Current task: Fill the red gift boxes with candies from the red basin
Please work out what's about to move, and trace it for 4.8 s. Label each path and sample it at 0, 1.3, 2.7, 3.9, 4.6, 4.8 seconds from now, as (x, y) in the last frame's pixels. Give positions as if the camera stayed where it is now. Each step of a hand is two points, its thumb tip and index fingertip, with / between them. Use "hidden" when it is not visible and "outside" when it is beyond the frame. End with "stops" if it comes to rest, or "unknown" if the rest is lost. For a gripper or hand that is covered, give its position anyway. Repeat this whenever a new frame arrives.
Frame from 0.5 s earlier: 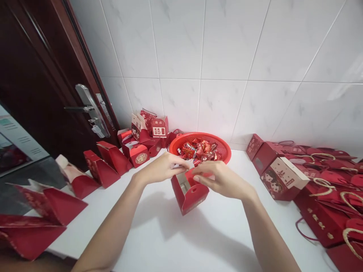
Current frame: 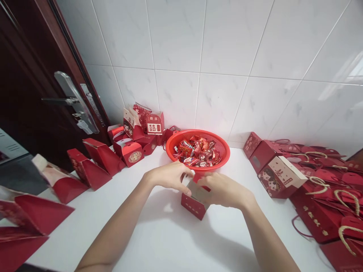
right hand: (208, 199)/(205, 199) (218, 185)/(217, 175) (222, 166)/(221, 164) (209, 145)/(209, 144) (210, 142)/(209, 143) (208, 140)/(206, 142)

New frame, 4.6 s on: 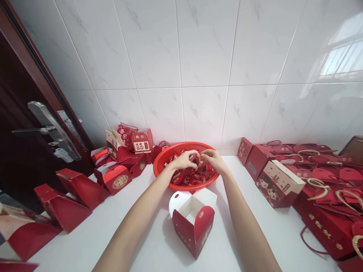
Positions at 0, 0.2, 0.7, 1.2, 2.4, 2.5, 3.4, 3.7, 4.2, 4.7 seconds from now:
handful of red wrapped candies: (195, 158) (194, 154) (195, 154) (207, 152) stops
left hand: (198, 168)/(200, 161) (200, 161)/(198, 153) (198, 162)/(198, 150) (195, 163)/(200, 148) (195, 179)/(200, 172) (194, 179)/(201, 171) (191, 176)/(196, 169) (192, 173)/(195, 166) (194, 152)/(192, 151) (195, 149)/(187, 153)
right hand: (200, 155)/(200, 156) (198, 154)/(196, 155) (201, 154)/(202, 152) (205, 151)/(206, 150) (204, 151)/(206, 150) stops

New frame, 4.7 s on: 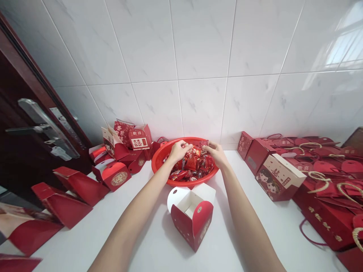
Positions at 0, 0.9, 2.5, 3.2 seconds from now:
handful of red wrapped candies: (203, 147) (210, 144) (207, 145) (206, 145)
left hand: (193, 144)/(185, 149) (209, 151)/(208, 149) unknown
right hand: (202, 147)/(202, 146) (209, 139)/(210, 141) (208, 141)/(208, 142) (206, 142)/(207, 143)

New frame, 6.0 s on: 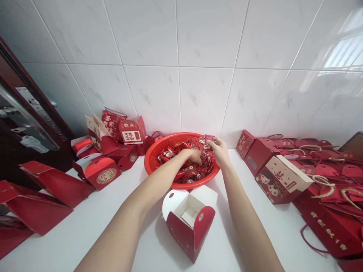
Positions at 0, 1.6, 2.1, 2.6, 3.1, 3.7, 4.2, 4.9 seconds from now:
handful of red wrapped candies: (207, 144) (206, 143) (206, 143) (206, 143) (205, 143) (205, 141) (205, 141) (200, 182)
left hand: (189, 177)/(194, 171) (200, 157)/(198, 154) (202, 158)/(201, 156) unknown
right hand: (207, 140)/(207, 139) (208, 139)/(208, 139) (207, 140)/(207, 140) (207, 140)/(207, 140) (207, 139)/(208, 139) (208, 139)/(210, 138) (209, 138)/(210, 138) (203, 185)/(200, 186)

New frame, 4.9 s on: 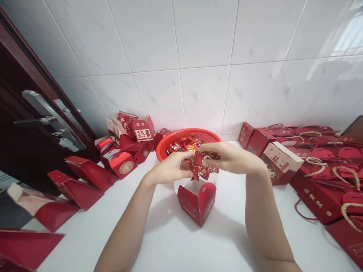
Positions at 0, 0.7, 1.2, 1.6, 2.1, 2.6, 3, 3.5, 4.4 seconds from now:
red gift box with gold emblem: (197, 201) (198, 204) (198, 204) (198, 204) (197, 205) (200, 205) (199, 206) (203, 207) (217, 206)
handful of red wrapped candies: (202, 165) (198, 182) (194, 198) (194, 202) (194, 202) hidden hidden hidden hidden
left hand: (197, 175)/(202, 165) (187, 198)/(179, 193) unknown
right hand: (203, 163)/(201, 164) (199, 174)/(196, 177) (197, 186)/(187, 190) (203, 181)/(197, 178) (206, 197)/(202, 198) (217, 203)/(214, 196) (212, 204)/(204, 209) (207, 206)/(208, 189) (218, 199)/(215, 197)

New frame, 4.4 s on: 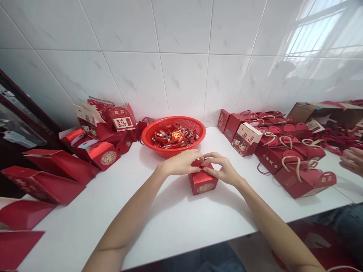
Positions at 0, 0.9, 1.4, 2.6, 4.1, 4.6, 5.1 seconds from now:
red gift box with gold emblem: (202, 178) (214, 173) (245, 171) (319, 151) hidden hidden hidden
red gift box with gold emblem: (104, 155) (104, 155) (104, 155) (104, 155) (104, 155) (104, 155) (112, 161)
left hand: (201, 169)/(201, 167) (198, 168)/(199, 157) (198, 174)/(201, 162) (240, 248)/(243, 252) (160, 187)/(169, 180) (71, 153)/(67, 148) (113, 156)/(116, 155)
right hand: (204, 168)/(201, 168) (217, 164)/(217, 169) (249, 159)/(242, 158) (319, 145)/(326, 139) (201, 186)/(195, 184) (198, 189)/(194, 191) (199, 189)/(194, 190)

